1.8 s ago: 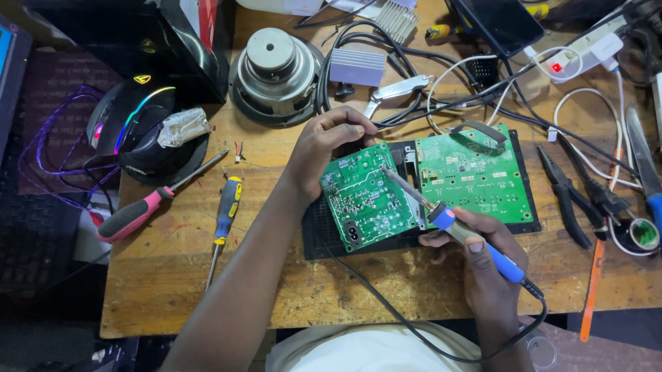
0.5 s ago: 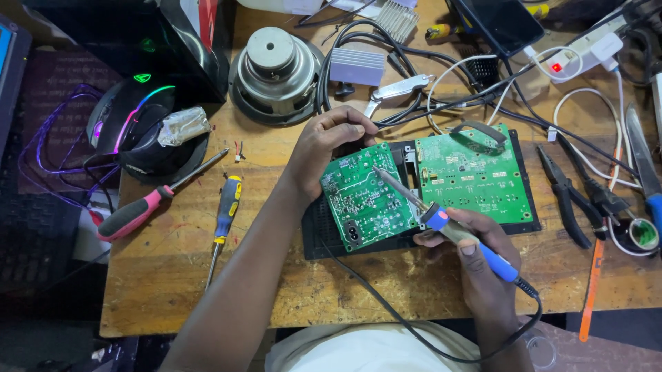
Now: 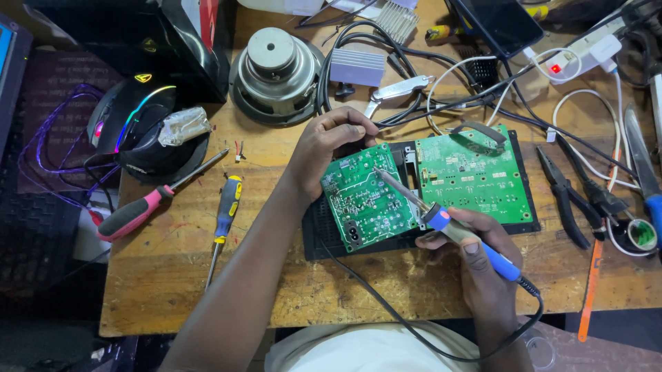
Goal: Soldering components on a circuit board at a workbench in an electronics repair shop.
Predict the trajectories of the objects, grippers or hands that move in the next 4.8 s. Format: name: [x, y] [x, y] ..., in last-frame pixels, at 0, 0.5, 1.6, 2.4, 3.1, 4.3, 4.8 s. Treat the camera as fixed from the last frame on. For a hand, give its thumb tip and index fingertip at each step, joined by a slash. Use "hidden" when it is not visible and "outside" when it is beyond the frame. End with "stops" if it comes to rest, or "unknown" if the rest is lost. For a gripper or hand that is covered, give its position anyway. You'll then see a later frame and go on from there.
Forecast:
blue-handled soldering iron: [453, 229] [455, 229] [453, 229] [453, 229] [491, 241] [518, 252] [549, 259]
thin piece of solder wire: hidden hidden hidden hidden [388, 129] [377, 127] [373, 128]
right hand: [470, 242]/[452, 213] [474, 242]/[453, 210] [472, 240]/[452, 211] [470, 241]/[451, 211] [510, 256]/[491, 227] [549, 252]/[508, 230] [580, 273]/[552, 251]

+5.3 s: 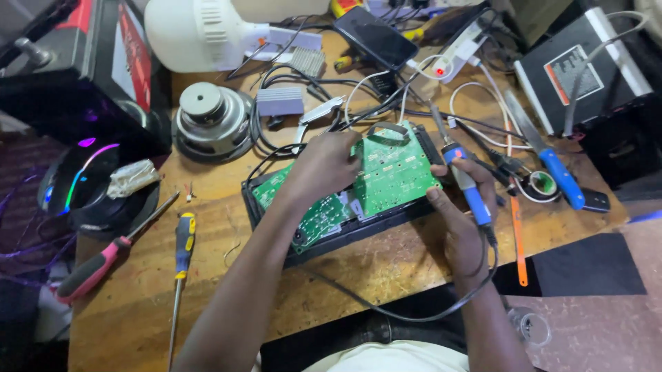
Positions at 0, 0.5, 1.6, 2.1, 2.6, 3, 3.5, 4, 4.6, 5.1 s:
blue-handled soldering iron: [461, 174] [465, 182] [442, 237] [438, 238] [441, 235] [442, 234] [444, 236] [442, 238] [475, 203] [443, 194]
large green circuit board with ribbon cable: [395, 168] [381, 165] [379, 159] [380, 160] [379, 160] [380, 160] [380, 160] [380, 160] [377, 166] [408, 156]
left hand: [355, 163]/[360, 151] [364, 153]/[366, 123] [360, 151]/[360, 119] [359, 150]/[360, 118] [360, 149]/[359, 118] [360, 149]/[359, 118] [361, 149]/[359, 118] [359, 149]/[359, 118] [360, 142]/[364, 123] [382, 153]/[388, 111]
right hand: [435, 186]/[464, 162] [442, 184]/[460, 170] [451, 238]/[442, 225] [444, 238]/[438, 229] [451, 232]/[440, 224] [450, 231]/[440, 222] [453, 236]/[443, 225] [449, 238]/[441, 226] [470, 221]/[484, 198] [419, 215]/[444, 187]

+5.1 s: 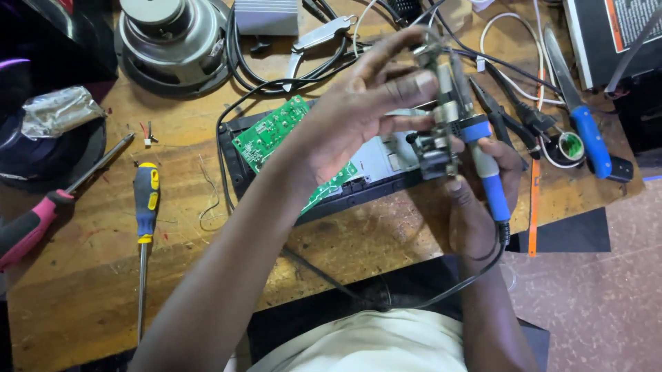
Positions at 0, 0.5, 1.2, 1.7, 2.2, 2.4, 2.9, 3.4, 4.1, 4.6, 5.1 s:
blue-handled soldering iron: [483, 157] [512, 172] [507, 189] [487, 190] [486, 186] [484, 185] [473, 190] stops
large green circuit board with ribbon cable: [443, 103] [478, 87] [427, 74] [428, 86] [426, 85] [423, 86] [414, 100] [411, 102] [409, 102] [402, 109] [403, 109]
left hand: [429, 98]/[427, 35] [482, 162]/[468, 119] [403, 111]/[401, 100] [383, 125]/[392, 105] [382, 129]/[390, 106] [380, 127]/[384, 101] [376, 116]/[378, 113] [370, 127]/[374, 119] [376, 121]/[377, 112] [383, 107]/[380, 109] [386, 109]/[385, 85]
right hand: [449, 182]/[485, 148] [494, 170]/[510, 136] [522, 201]/[519, 186] [506, 204]/[492, 179] [504, 200]/[491, 176] [503, 196]/[488, 173] [493, 199]/[477, 179] [492, 201]/[475, 185] [491, 200]/[474, 185] [495, 200]/[477, 191] [493, 200]/[476, 193]

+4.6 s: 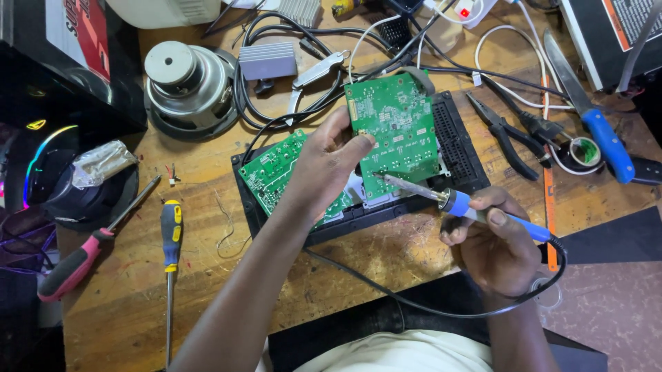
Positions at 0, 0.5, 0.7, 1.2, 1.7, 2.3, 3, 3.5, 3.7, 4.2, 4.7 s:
left hand: [373, 135]/[373, 135] [374, 137]/[375, 113] [372, 140]/[378, 111] [368, 142]/[377, 117] [373, 135]/[375, 111] [372, 135]/[377, 116] [371, 134]/[355, 101] [373, 135]/[347, 102] [372, 135]/[352, 100] [371, 134]/[375, 123] [366, 144]/[376, 111]
right hand: [493, 216]/[473, 208] [490, 216]/[472, 210] [489, 215]/[468, 207] [488, 217]/[469, 211] [502, 210]/[486, 203] [497, 210]/[484, 205] [495, 208]/[481, 203] stops

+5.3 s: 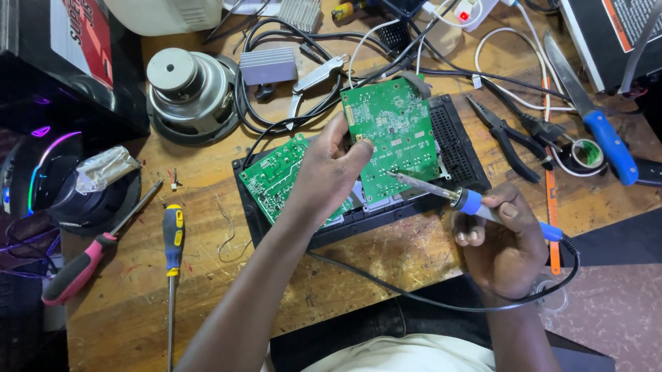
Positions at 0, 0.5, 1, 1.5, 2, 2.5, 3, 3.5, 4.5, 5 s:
left hand: [372, 138]/[346, 106] [369, 138]/[366, 108] [368, 139]/[377, 131] [369, 138]/[355, 104] [369, 138]/[368, 146] [368, 138]/[361, 103] [368, 139]/[374, 123] [370, 139]/[366, 118] [370, 138]/[360, 102] [366, 145]/[374, 112]

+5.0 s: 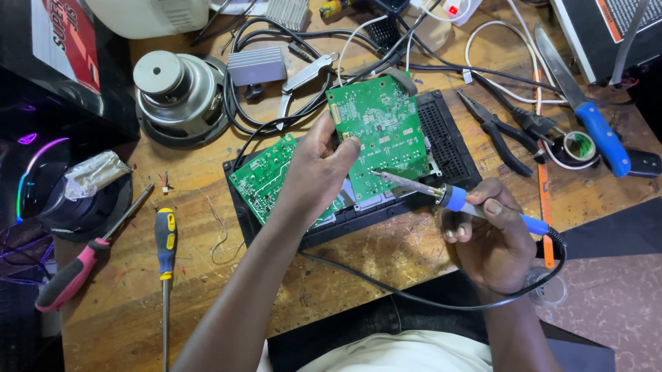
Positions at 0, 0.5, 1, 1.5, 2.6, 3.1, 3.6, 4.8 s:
left hand: [353, 143]/[362, 110] [354, 141]/[357, 106] [352, 145]/[360, 113] [352, 144]/[362, 112] [354, 143]/[341, 111] [358, 134]/[338, 99] [355, 136]/[357, 109] [355, 135]/[358, 110]

